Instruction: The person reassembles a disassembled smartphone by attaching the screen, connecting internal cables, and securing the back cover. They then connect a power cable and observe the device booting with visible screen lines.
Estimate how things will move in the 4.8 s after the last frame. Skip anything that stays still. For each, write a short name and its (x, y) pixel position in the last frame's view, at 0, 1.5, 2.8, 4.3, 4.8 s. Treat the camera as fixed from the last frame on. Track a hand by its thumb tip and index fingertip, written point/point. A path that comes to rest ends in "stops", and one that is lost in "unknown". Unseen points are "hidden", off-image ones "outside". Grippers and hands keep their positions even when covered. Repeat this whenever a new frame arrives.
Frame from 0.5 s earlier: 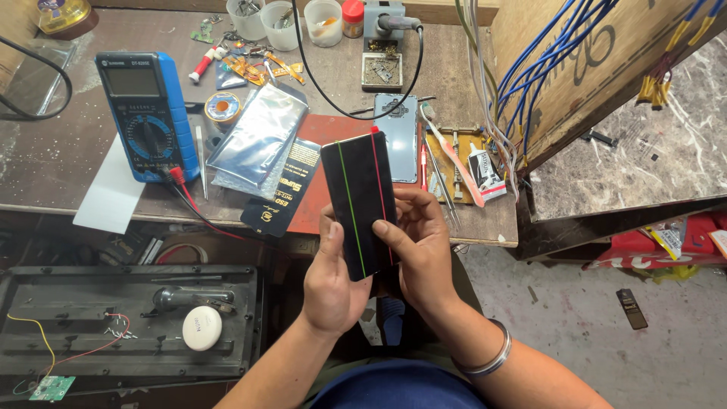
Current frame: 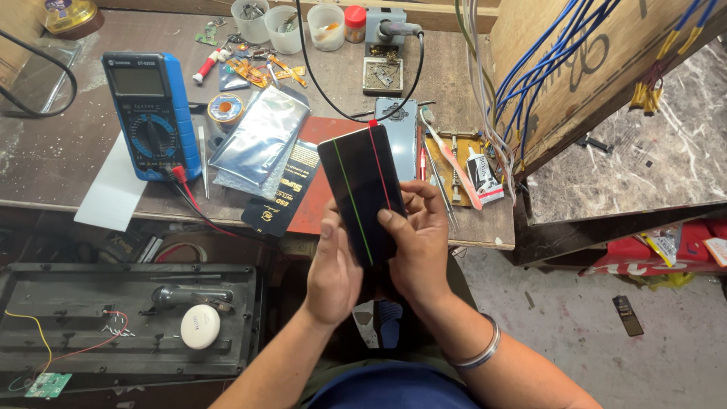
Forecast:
left hand: (327, 221)/(358, 190) (331, 180)/(337, 159) (330, 180)/(337, 160) (329, 180)/(336, 160) (319, 173)/(332, 154)
right hand: (383, 213)/(401, 184) (380, 198)/(394, 169) unknown

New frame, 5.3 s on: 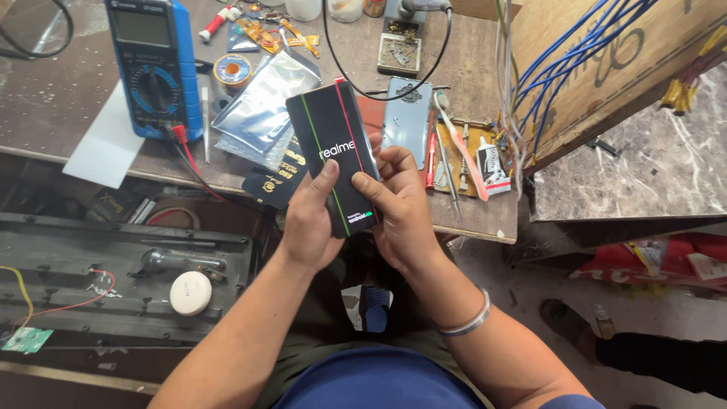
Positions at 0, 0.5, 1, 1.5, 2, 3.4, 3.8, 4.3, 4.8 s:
red rubber band: hidden hidden hidden hidden (354, 171) (384, 195) (417, 226) (412, 243) (402, 258)
left hand: (325, 160)/(361, 138) (297, 162)/(349, 128) (299, 161)/(328, 124) (254, 166)/(352, 173) (248, 204)/(308, 187) (288, 192)/(350, 183) (340, 225)/(386, 241) (328, 234)/(390, 244) (348, 300)/(389, 262)
right hand: (361, 178)/(378, 152) (364, 217)/(368, 177) (347, 220)/(361, 172) (393, 194)/(360, 163) (368, 150)/(367, 141) (444, 174)/(429, 184) (423, 198)/(370, 198) (486, 249)/(452, 267) (471, 225)/(408, 209)

